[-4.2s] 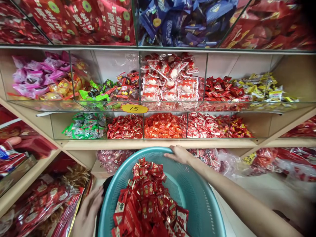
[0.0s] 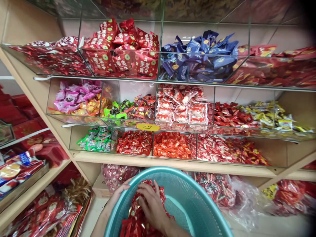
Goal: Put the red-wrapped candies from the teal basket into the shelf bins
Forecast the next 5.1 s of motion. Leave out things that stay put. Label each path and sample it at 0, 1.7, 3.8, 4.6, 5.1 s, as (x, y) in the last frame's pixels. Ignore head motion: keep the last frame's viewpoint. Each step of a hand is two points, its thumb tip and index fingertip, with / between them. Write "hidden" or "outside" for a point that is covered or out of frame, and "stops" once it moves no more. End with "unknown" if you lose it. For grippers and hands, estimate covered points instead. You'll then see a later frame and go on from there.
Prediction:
teal plastic basket: (165, 221) hidden (165, 213) hidden hidden
small red-orange wrapped candy: hidden (182, 144) hidden (175, 206) (175, 206)
small red-orange wrapped candy: hidden hidden hidden (179, 147) (173, 191)
right hand: (142, 198)/(135, 193) (181, 145)/(178, 140) (167, 200)/(163, 193) (179, 148)/(178, 149) (171, 185)/(171, 190)

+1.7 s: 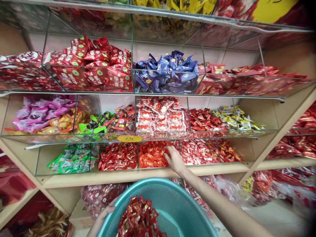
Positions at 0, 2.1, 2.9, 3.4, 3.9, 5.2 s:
small red-orange wrapped candy: (166, 152) hidden (164, 222) (164, 222) (164, 222) (162, 219)
small red-orange wrapped candy: hidden hidden (163, 156) (160, 205) (158, 208) (155, 207)
right hand: (167, 153)/(164, 148) (157, 215)/(153, 209) (165, 156)/(163, 157) (160, 198)/(160, 204) (161, 204)/(161, 204) (162, 203)/(161, 206)

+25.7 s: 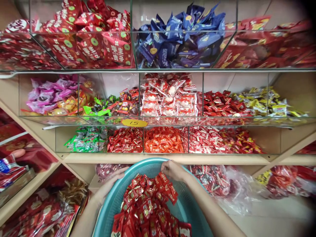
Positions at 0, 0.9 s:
left hand: (125, 175)/(129, 170) (141, 162)/(134, 169)

